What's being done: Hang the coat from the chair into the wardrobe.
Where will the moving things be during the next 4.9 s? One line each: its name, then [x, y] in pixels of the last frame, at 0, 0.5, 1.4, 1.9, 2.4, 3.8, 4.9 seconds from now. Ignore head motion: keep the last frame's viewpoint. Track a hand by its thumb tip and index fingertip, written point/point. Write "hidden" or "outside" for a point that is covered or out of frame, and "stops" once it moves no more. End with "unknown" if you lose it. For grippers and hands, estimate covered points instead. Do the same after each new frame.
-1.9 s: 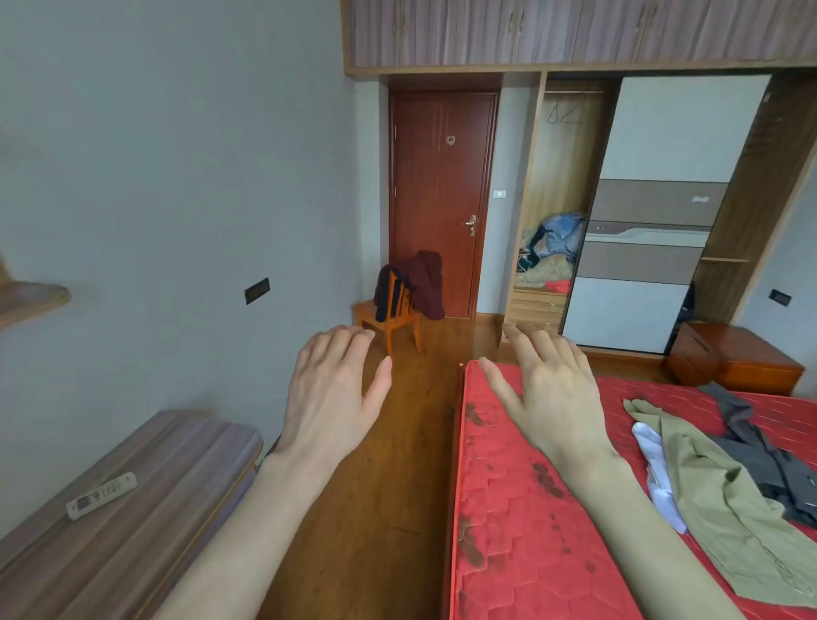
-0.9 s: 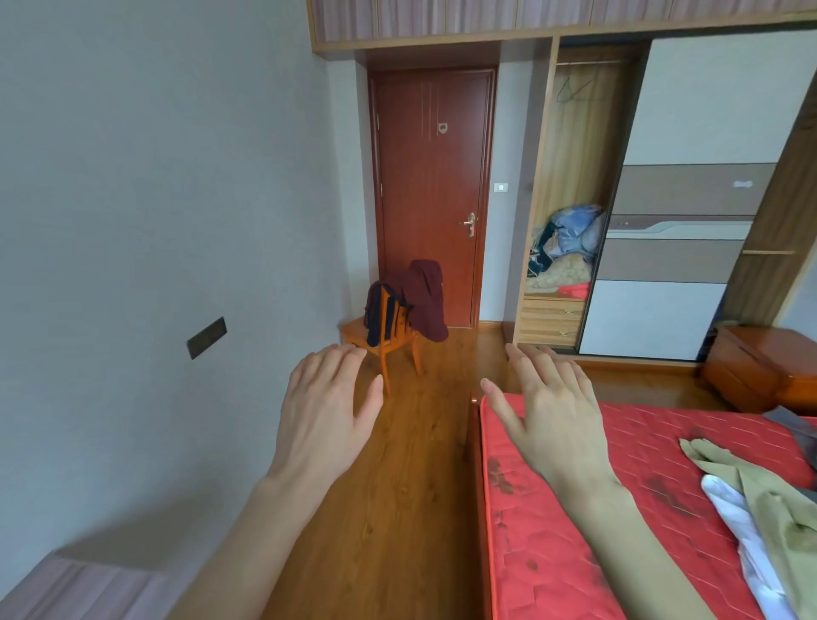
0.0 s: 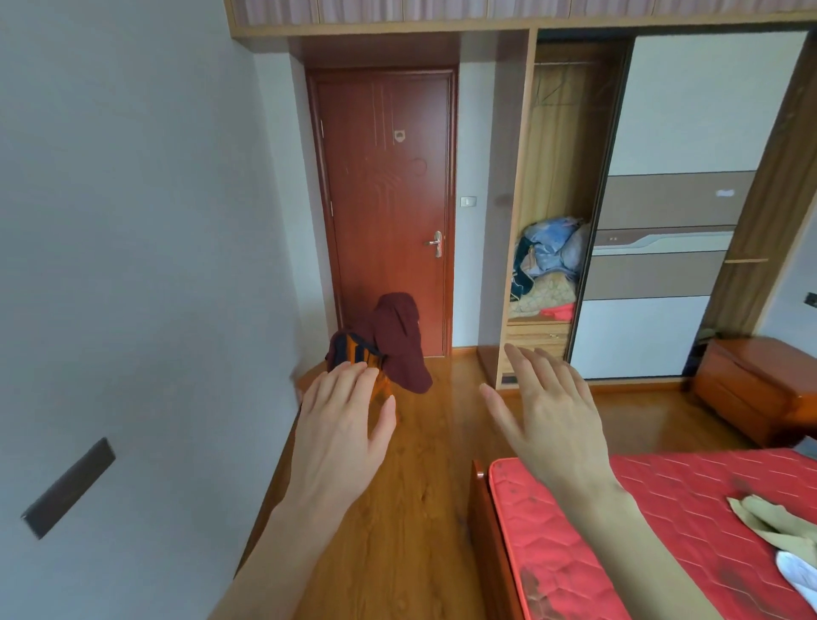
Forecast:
maroon coat: [397, 337] [397, 337] [397, 337] [397, 337] [397, 337] [390, 324] [363, 311]
left hand: [386, 396]/[371, 375] [408, 310]/[399, 301] [397, 269]/[391, 268] [388, 264]/[384, 264] [393, 286]/[389, 285] [408, 320]/[406, 316] [364, 297]/[364, 301]
right hand: [491, 385]/[515, 354] [469, 310]/[485, 297] [436, 260]/[444, 255] [422, 255]/[429, 254] [414, 273]/[418, 271] [422, 331]/[416, 330] [379, 281]/[375, 279]

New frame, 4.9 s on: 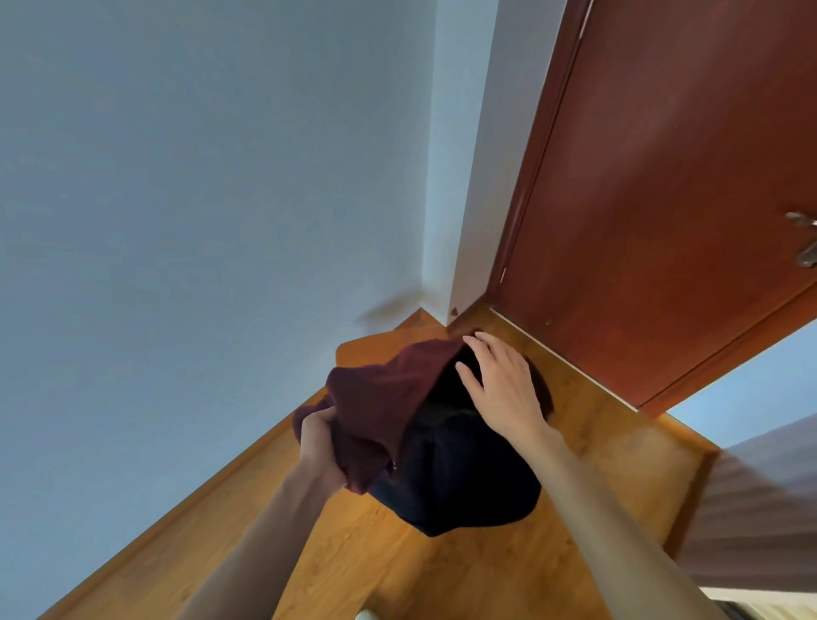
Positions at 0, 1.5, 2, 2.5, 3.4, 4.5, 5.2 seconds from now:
maroon coat: [383, 403] [451, 314] [514, 275] [735, 289] outside hidden hidden
left hand: [352, 412]/[364, 411] [357, 241]/[350, 273] [319, 26]/[330, 90] outside outside outside unknown
right hand: [461, 362]/[468, 338] [615, 202]/[609, 180] outside unknown

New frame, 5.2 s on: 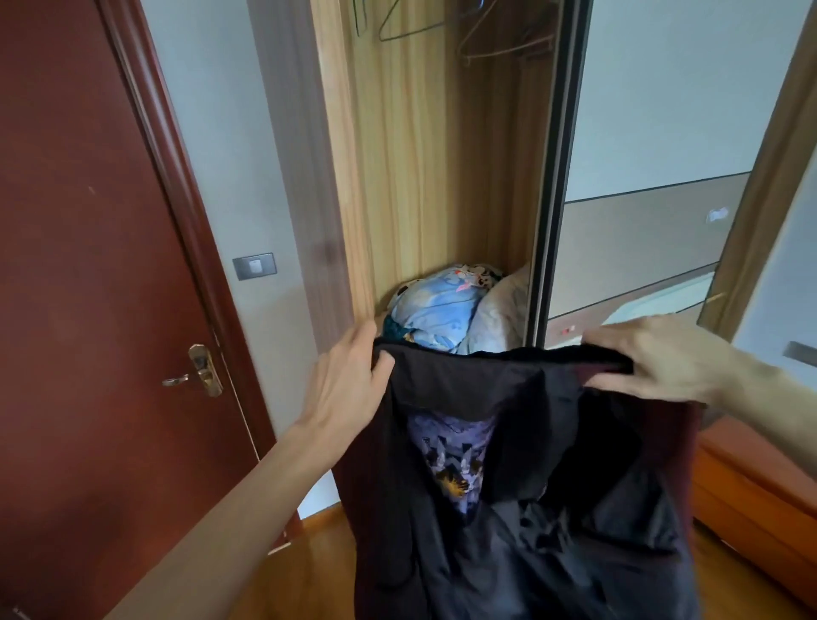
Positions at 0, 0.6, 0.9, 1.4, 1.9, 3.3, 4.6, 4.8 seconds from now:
maroon coat: [523, 486] [484, 370] [481, 345] [491, 311] [489, 281] [448, 202] [429, 178] [436, 198]
blue wire hanger: [359, 15] [359, 15] [359, 15] [359, 15] [359, 15] outside outside [343, 110]
left hand: [382, 346]/[371, 349] [417, 278]/[405, 288] [428, 274]/[411, 283] [434, 254]/[423, 262] [446, 245]/[429, 252] [419, 107]/[414, 120] [414, 114]/[399, 129] [417, 121]/[403, 137]
right hand: [584, 378]/[590, 360] [569, 296]/[551, 299] [555, 291]/[547, 294] [539, 259]/[550, 267] [506, 228]/[516, 237] [416, 1]/[398, 18] [400, 40]/[391, 50] [402, 97]/[399, 111]

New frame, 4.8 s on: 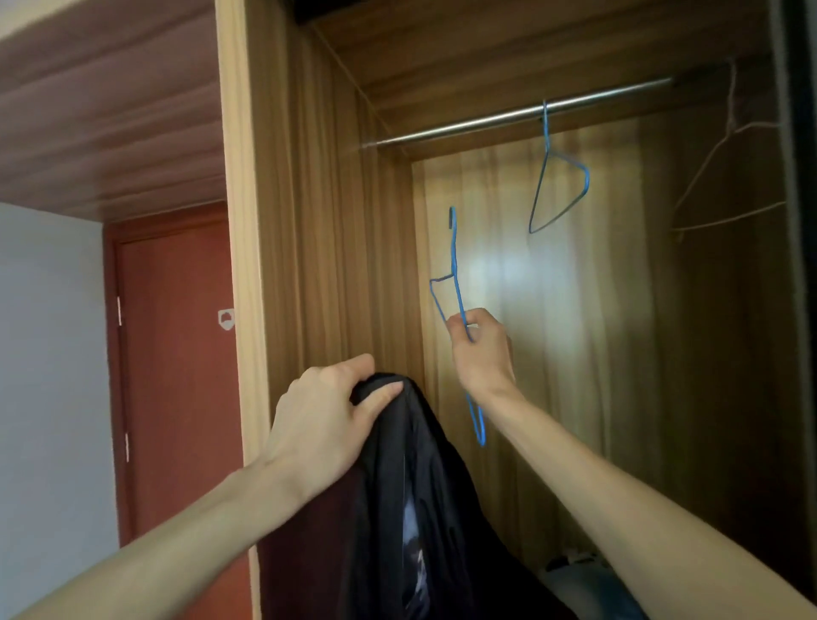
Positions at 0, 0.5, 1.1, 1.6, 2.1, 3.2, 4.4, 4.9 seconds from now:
maroon coat: [396, 524] outside outside outside outside outside outside outside
blue wire hanger: [456, 313] [542, 409] [636, 585] outside outside outside outside outside
left hand: [398, 375]/[357, 402] [405, 410]/[351, 442] [388, 450]/[331, 479] [456, 512]/[397, 534] [519, 562]/[468, 586] outside outside outside
right hand: [456, 318]/[456, 334] [559, 376]/[545, 430] [661, 553]/[668, 604] [557, 572]/outside [515, 590]/outside outside outside/[417, 615] outside

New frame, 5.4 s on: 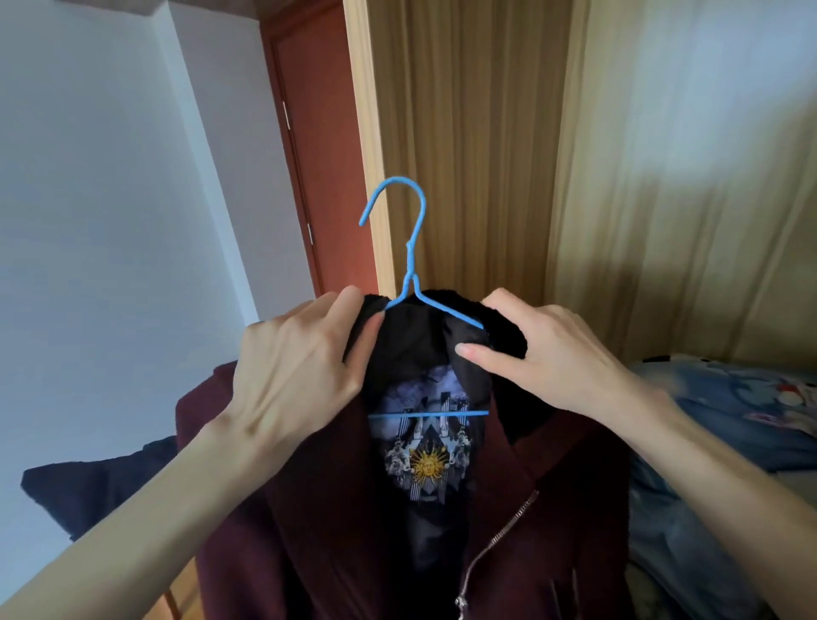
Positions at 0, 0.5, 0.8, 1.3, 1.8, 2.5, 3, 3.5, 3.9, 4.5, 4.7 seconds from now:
maroon coat: [415, 479] [436, 458] [453, 467] [480, 442] [608, 324] [636, 183] [677, 24] outside [644, 10] [607, 27] [588, 43]
blue wire hanger: [419, 345] [416, 323] [419, 328] [466, 297] [627, 138] outside outside outside outside outside outside
left hand: [367, 310]/[337, 331] [333, 326]/[305, 330] [377, 319]/[356, 343] [419, 283]/[396, 299] [562, 128]/[516, 156] outside/[583, 5] outside outside outside outside outside
right hand: [463, 353]/[479, 327] [483, 298]/[490, 295] [474, 302]/[497, 301] [523, 298]/[517, 276] [688, 148]/[700, 127] outside outside outside outside outside outside

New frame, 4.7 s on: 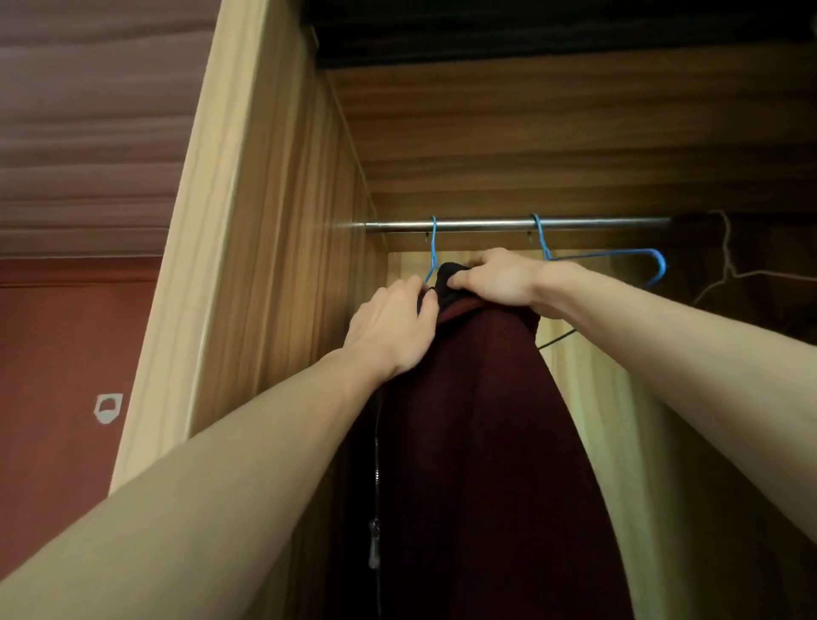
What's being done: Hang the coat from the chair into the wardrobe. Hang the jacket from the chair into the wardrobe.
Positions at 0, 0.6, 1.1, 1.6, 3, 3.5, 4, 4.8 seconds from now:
maroon coat: [479, 454] outside outside outside hidden hidden hidden hidden
blue wire hanger: [433, 262] [500, 241] hidden hidden hidden hidden hidden hidden
left hand: [430, 289]/[426, 303] [460, 521]/[438, 455] unknown
right hand: [448, 283]/[461, 290] [540, 503]/[556, 411] unknown

